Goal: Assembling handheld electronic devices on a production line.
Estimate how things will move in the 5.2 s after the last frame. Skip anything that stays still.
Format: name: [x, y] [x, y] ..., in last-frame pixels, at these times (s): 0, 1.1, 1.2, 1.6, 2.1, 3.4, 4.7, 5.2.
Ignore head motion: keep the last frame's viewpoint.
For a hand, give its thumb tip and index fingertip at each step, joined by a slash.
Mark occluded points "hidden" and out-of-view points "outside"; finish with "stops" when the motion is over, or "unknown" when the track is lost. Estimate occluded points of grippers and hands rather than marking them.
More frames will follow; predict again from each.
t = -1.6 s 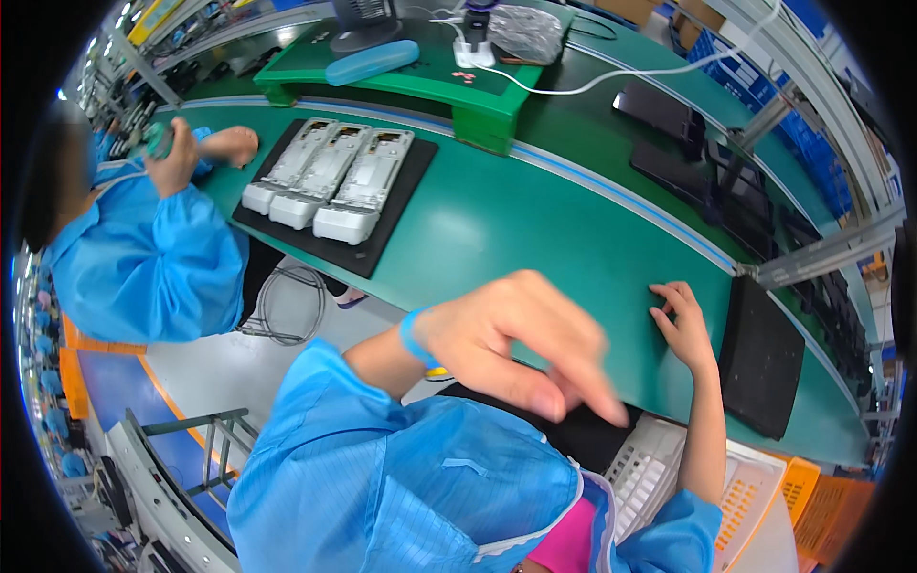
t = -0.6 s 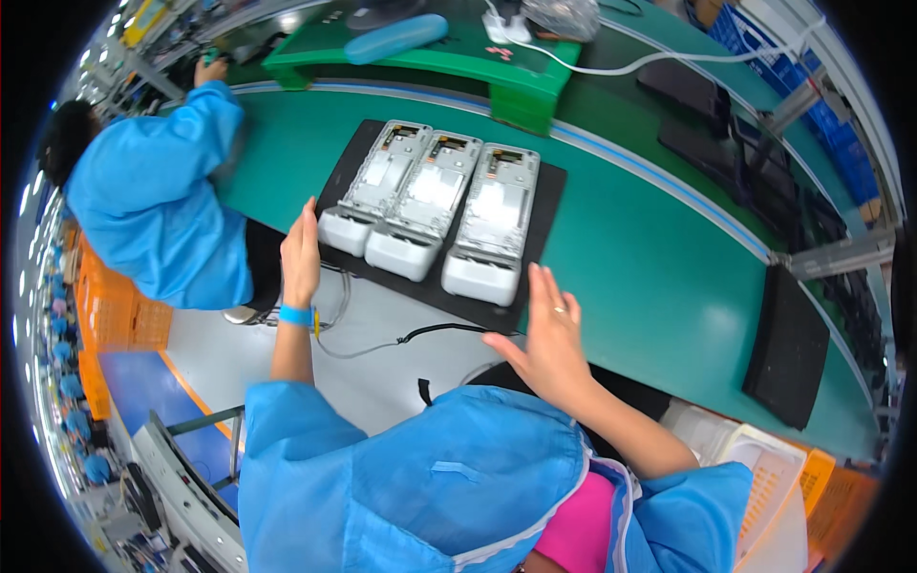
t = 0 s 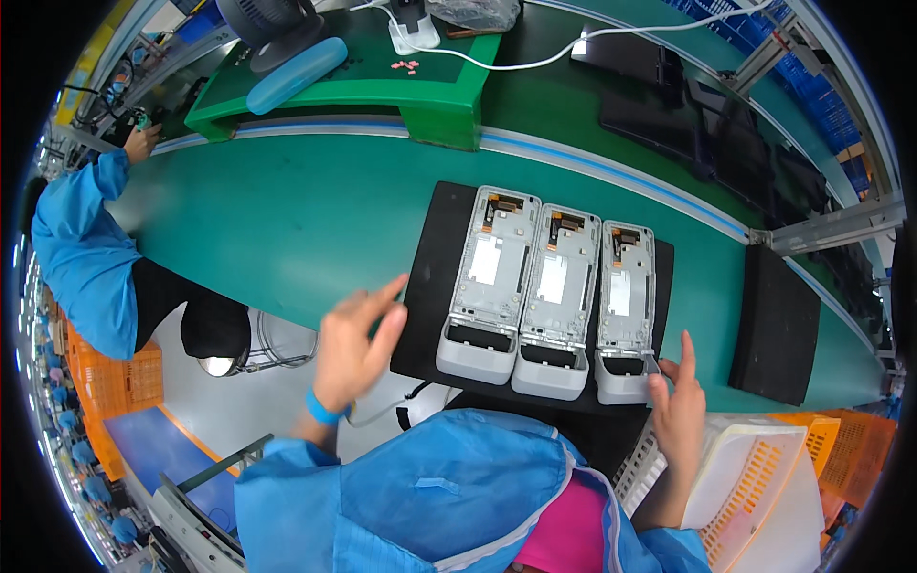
left hand: [394, 308]/[395, 275] [476, 245]/[475, 239] [470, 285]/[467, 277] [452, 269]/[455, 263] [453, 280]/[456, 272] [376, 62]/[372, 56] [376, 62]/[370, 61] [525, 141]/[530, 144]
right hand: [647, 379]/[689, 335] [684, 323]/[688, 306] stops

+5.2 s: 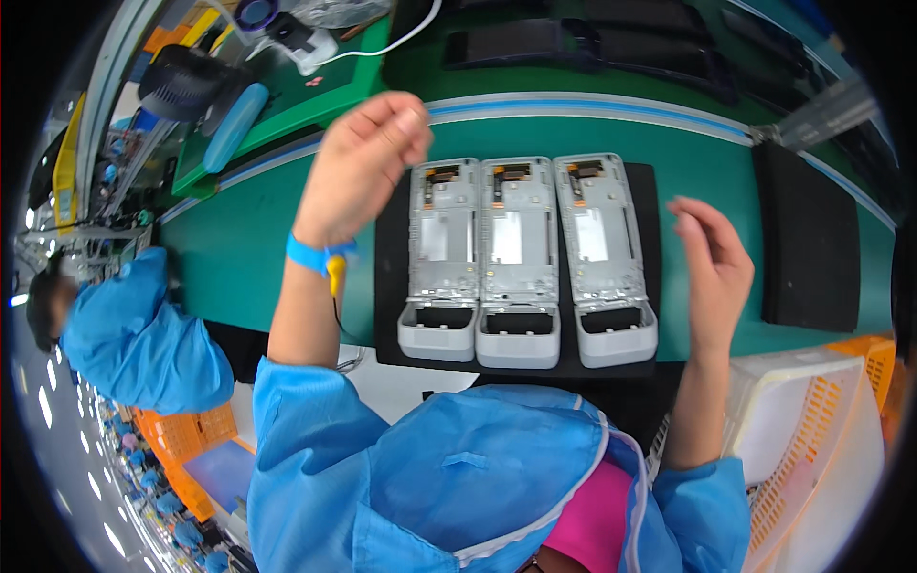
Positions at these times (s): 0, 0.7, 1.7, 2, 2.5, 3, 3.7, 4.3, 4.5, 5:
left hand: [410, 113]/[423, 112] [537, 187]/[549, 180] [486, 259]/[485, 255] [487, 259]/[488, 253] [484, 262]/[487, 256] [480, 272]/[487, 262] [449, 264]/[484, 243] [361, 292]/[369, 276] stops
right hand: [679, 220]/[673, 204] [562, 187]/[558, 180] [654, 235]/[656, 224] [644, 240]/[644, 231] [644, 248]/[644, 236] [643, 249]/[643, 237] [624, 233]/[623, 224] [596, 257]/[593, 250] [596, 257]/[595, 251] [607, 265]/[598, 255]

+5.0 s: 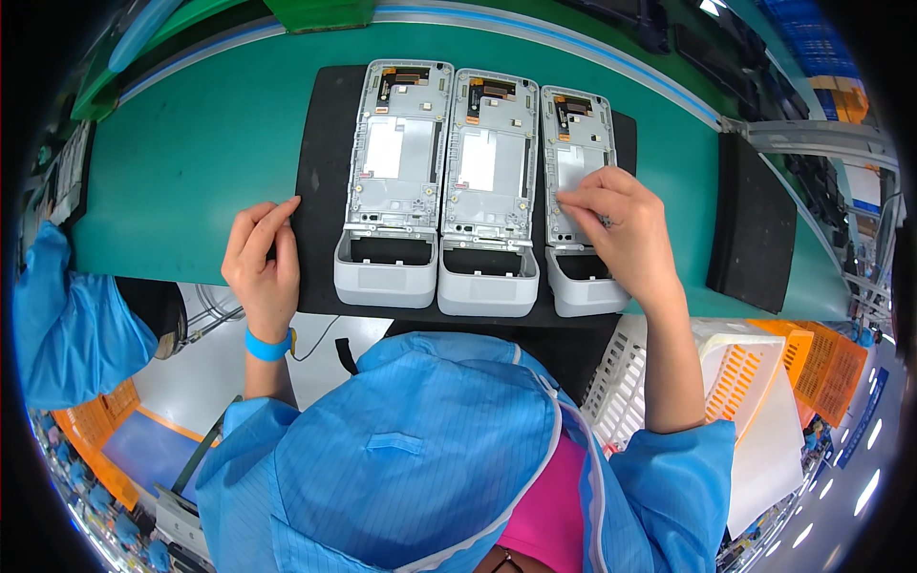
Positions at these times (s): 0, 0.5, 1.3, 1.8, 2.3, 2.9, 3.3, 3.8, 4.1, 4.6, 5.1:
left hand: [281, 220]/[292, 200] [272, 207]/[283, 185] [421, 138]/[469, 125] [458, 180]/[483, 147] [374, 120]/[437, 86] [381, 163]/[409, 123] [378, 159]/[408, 126] [394, 101]/[400, 73] [396, 107]/[399, 73] [374, 117]/[373, 75] [377, 80]/[393, 58]
right hand: [579, 210]/[572, 198] [606, 221]/[568, 198] [566, 164]/[541, 141] [635, 173]/[615, 140] [607, 202]/[582, 158] [651, 214]/[633, 171] [650, 200]/[635, 161] [620, 172]/[616, 140] [629, 172]/[626, 143] [629, 172]/[624, 146] [619, 173]/[613, 148]

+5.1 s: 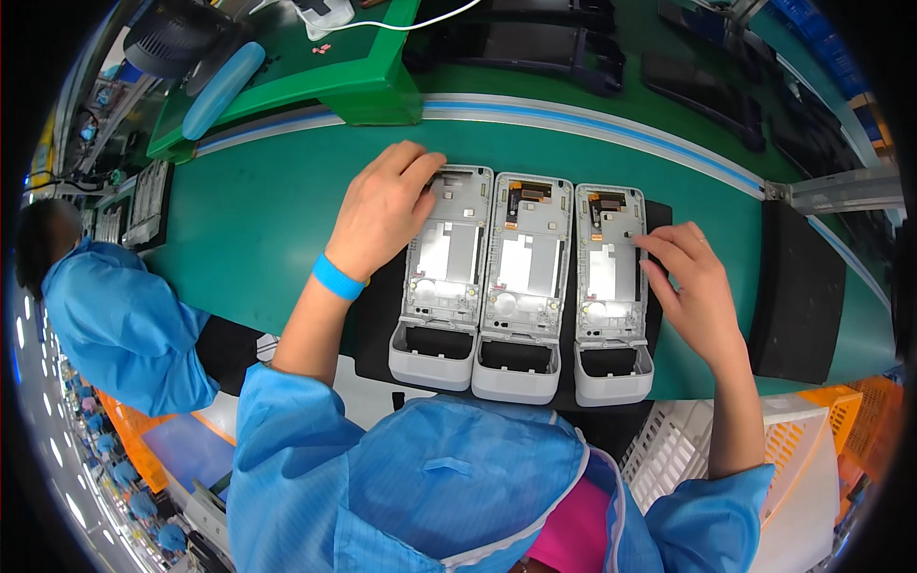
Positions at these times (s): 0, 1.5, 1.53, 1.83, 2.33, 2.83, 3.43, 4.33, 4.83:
gray handheld device housing: [524, 286] [524, 286] [524, 286] [524, 286] [524, 286] [524, 286] [524, 286] [522, 285] [548, 289]
left hand: [428, 180]/[441, 159] [411, 260]/[414, 230] [410, 260]/[412, 230] [403, 323]/[402, 308] [482, 411]/[480, 354] [481, 412]/[478, 358] [484, 408]/[481, 356] [482, 402]/[478, 353] [482, 400]/[499, 320]
right hand: [651, 267]/[645, 242] [543, 212]/[528, 190] [549, 212]/[531, 191] [642, 284]/[632, 265] [573, 417]/[573, 360] [642, 248]/[647, 222] [624, 225]/[626, 213] [506, 409]/[555, 379] [546, 406]/[604, 377]

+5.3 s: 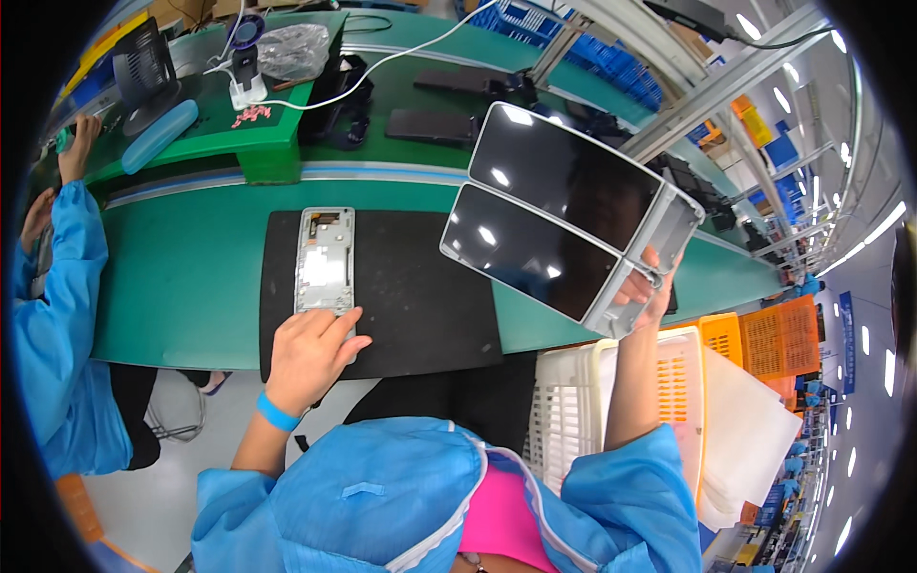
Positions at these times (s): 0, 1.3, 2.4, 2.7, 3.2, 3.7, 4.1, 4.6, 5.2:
gray handheld device housing: [325, 281] [298, 263] [294, 265] [369, 284] [671, 394] [569, 532] [538, 542] [536, 542] hidden
gray handheld device housing: [580, 179] [665, 437] [605, 404] [625, 406] stops
gray handheld device housing: [542, 264] [682, 440] [631, 397] [643, 399] stops
left hand: [367, 344]/[356, 314] [296, 292]/[298, 277] [282, 305]/[272, 286] [363, 340]/[355, 334] [635, 483]/[659, 455] [545, 353]/[568, 334] [488, 310]/[510, 295] [469, 314]/[492, 301] [276, 281]/[273, 247]
right hand: [682, 243]/[657, 263] [675, 461]/[667, 473] [625, 444]/[624, 432] [635, 427]/[635, 413] [678, 415]/[675, 395] [582, 537]/[582, 524] [549, 550]/[552, 553] [533, 564]/[544, 564] [646, 459]/[643, 461]

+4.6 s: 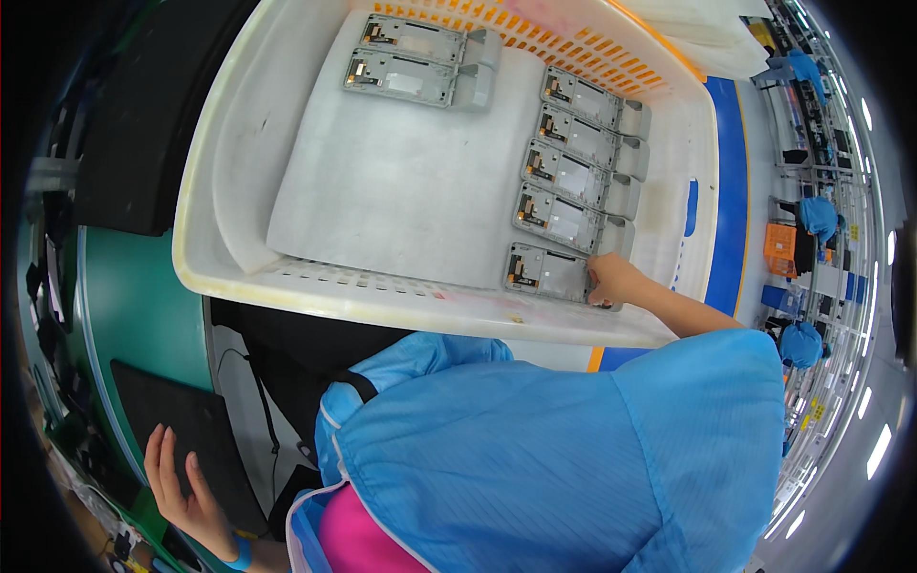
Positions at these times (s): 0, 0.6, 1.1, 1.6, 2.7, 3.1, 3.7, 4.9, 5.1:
black foam mat: [189, 447] [203, 441] [192, 432] [125, 120] [89, 181] stops
left hand: [184, 457]/[165, 431] [219, 537]/[202, 541] [238, 523]/[214, 526] [103, 238]/[90, 230] [296, 421]/[300, 412] [235, 407]/[239, 401] [201, 402]/[207, 397] [161, 467]/[153, 455] [146, 430]/[141, 420]
right hand: [587, 301]/[597, 286] [505, 137]/[506, 141] [178, 368]/[153, 321] outside outside outside outside [158, 420]/[156, 427] [139, 382]/[140, 387]

